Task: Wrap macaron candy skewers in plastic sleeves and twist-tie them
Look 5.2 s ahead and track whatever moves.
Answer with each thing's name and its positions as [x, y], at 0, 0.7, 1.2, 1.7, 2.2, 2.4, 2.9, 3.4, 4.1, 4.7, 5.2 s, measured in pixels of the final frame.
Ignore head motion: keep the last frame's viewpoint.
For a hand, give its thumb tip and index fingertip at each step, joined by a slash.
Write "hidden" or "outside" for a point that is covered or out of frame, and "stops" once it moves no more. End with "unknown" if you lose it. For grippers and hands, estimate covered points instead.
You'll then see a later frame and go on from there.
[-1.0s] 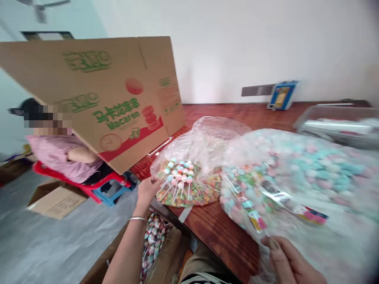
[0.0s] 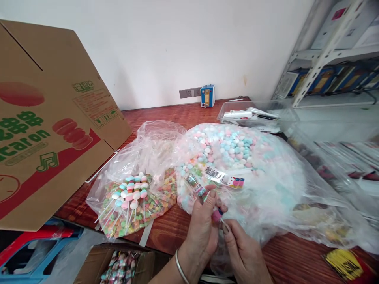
macaron candy skewer: [207, 201] [220, 193] [220, 193] [215, 195] [224, 199] [221, 199] [220, 197] [224, 194] [223, 198] [222, 193] [225, 199]
printed clear plastic sleeve: [203, 196] [218, 188] [218, 191] [213, 191] [223, 195] [221, 195] [219, 194] [222, 191] [221, 192] [221, 191] [222, 194]
left hand: [214, 192]/[215, 190] [232, 209]/[236, 209] [232, 210]/[233, 212] [226, 207]/[223, 203] [230, 208]/[233, 209] [228, 209]/[228, 208] [229, 208]/[226, 208] [223, 198]/[221, 195] [224, 199]/[234, 197] [223, 199]/[224, 191] [218, 199]/[226, 203]
right hand: [224, 229]/[219, 234] [237, 223]/[229, 223] [238, 227]/[230, 229] [233, 226]/[228, 235] [235, 211]/[230, 210] [235, 210]/[231, 211] [229, 205]/[225, 207] [232, 203]/[230, 204] [236, 216]/[223, 201] [245, 217]/[231, 206] [236, 224]/[236, 237]

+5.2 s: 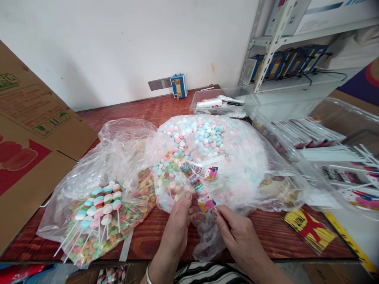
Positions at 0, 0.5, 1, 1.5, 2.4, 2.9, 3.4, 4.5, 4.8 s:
macaron candy skewer: [200, 192] [192, 186] [187, 201] [186, 195] [230, 195] [240, 210] [243, 200] [239, 185] [229, 178]
printed clear plastic sleeve: [198, 188] [190, 184] [185, 197] [182, 191] [229, 191] [243, 210] [245, 199] [241, 183] [230, 176]
gold twist tie: hidden hidden hidden hidden [233, 219] [276, 214] [230, 202] [228, 199] [224, 201]
left hand: [193, 194]/[202, 196] [205, 197]/[208, 196] [209, 219]/[214, 213] [214, 218]/[210, 221] [239, 214]/[236, 217] [218, 212]/[225, 216] [226, 211]/[232, 205] [225, 202]/[227, 196] [219, 198]/[224, 198]
right hand: [212, 214]/[214, 226] [212, 209]/[211, 204] [208, 218]/[206, 225] [245, 230]/[251, 249] [237, 227]/[235, 230] [283, 221]/[283, 234] [242, 216]/[234, 215] [232, 200]/[231, 208] [228, 201]/[228, 211]

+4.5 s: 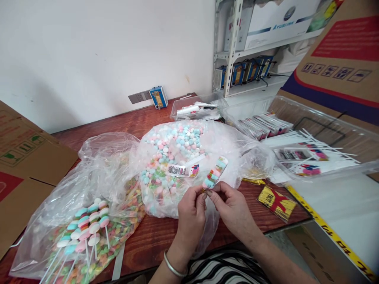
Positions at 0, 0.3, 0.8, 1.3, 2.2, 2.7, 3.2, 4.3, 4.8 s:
macaron candy skewer: [213, 176] [204, 172] [215, 193] [184, 230] outside hidden hidden hidden hidden
printed clear plastic sleeve: [215, 174] [205, 169] [217, 194] [184, 233] outside hidden hidden hidden hidden
gold twist tie: [206, 190] [202, 192] [198, 189] hidden hidden hidden hidden hidden hidden
printed clear plastic sleeve: hidden hidden hidden hidden [174, 174] [182, 170] [180, 170] [183, 188] [176, 188]
left hand: [204, 193]/[206, 188] [198, 191]/[203, 190] [197, 190]/[203, 190] [150, 207]/[205, 203] outside unknown
right hand: [208, 189]/[209, 197] [204, 190]/[206, 200] [200, 193]/[203, 198] [200, 204]/[205, 214] outside [194, 169]/[193, 162] [191, 161]/[188, 160] [194, 188]/[204, 202] [193, 194]/[190, 189]

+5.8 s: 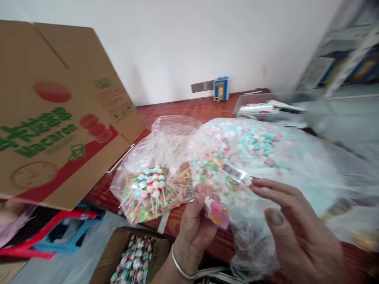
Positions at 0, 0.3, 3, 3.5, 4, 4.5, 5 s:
printed clear plastic sleeve: [208, 207] [90, 248] [168, 188] [170, 186] [183, 182] [195, 182] [199, 180]
macaron candy skewer: hidden hidden hidden hidden [211, 208] [215, 201] [219, 201]
left hand: [197, 194]/[199, 201] [76, 243]/[91, 240] [177, 183]/[175, 184] [182, 180]/[179, 183] [190, 176]/[189, 177] [201, 172]/[199, 174] [203, 173]/[207, 176]
right hand: [256, 208]/[246, 193] [172, 201]/[172, 208] unknown

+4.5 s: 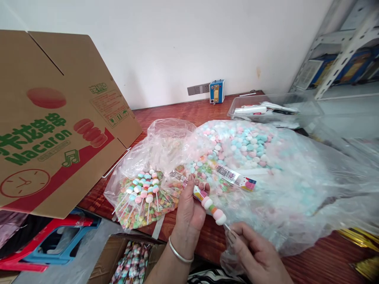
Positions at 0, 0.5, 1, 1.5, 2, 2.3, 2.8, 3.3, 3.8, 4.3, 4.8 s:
printed clear plastic sleeve: [188, 185] [193, 183] [209, 190] [206, 196] [207, 197] [211, 198] [209, 192] [214, 190] [208, 194] [217, 195] [221, 193]
macaron candy skewer: [208, 204] [212, 204] [214, 195] [210, 199] [210, 199] [213, 202] [213, 196] [217, 193] [212, 198] [218, 197] [222, 195]
left hand: [194, 175]/[193, 177] [197, 176]/[201, 178] [212, 182]/[218, 184] [199, 174]/[204, 176] [196, 172]/[199, 172] [207, 174]/[210, 177] [207, 179]/[209, 182] [218, 186]/[215, 184] [200, 178]/[205, 181] [213, 186]/[222, 190] [234, 194]/[236, 192]
right hand: [229, 234]/[229, 246] [242, 235]/[229, 225] [229, 212]/[229, 222] [232, 226]/[227, 232] [233, 228]/[232, 241] [230, 224]/[229, 237] [237, 218]/[233, 232] [240, 215]/[235, 229] [239, 224]/[233, 236] [237, 217]/[231, 226] [235, 209]/[225, 205]

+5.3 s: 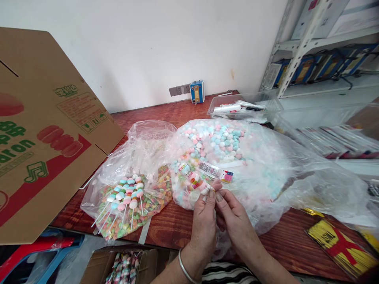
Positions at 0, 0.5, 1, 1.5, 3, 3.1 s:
printed clear plastic sleeve: [201, 185] [201, 180] [195, 192] [201, 184] [228, 186] [239, 187]
macaron candy skewer: [203, 187] [202, 183] [197, 195] [202, 185] [228, 190] [239, 190]
gold twist tie: hidden hidden hidden hidden [299, 224] [290, 233]
left hand: [214, 191]/[219, 183] [214, 194]/[217, 196] [216, 214]/[222, 203] [217, 201]/[218, 197] [243, 213]/[241, 213] [248, 211]/[249, 215]
right hand: [215, 195]/[212, 198] [216, 198]/[213, 205] [217, 212]/[215, 212] [217, 202]/[214, 208] [305, 231]/[294, 230] [299, 237]/[295, 245]

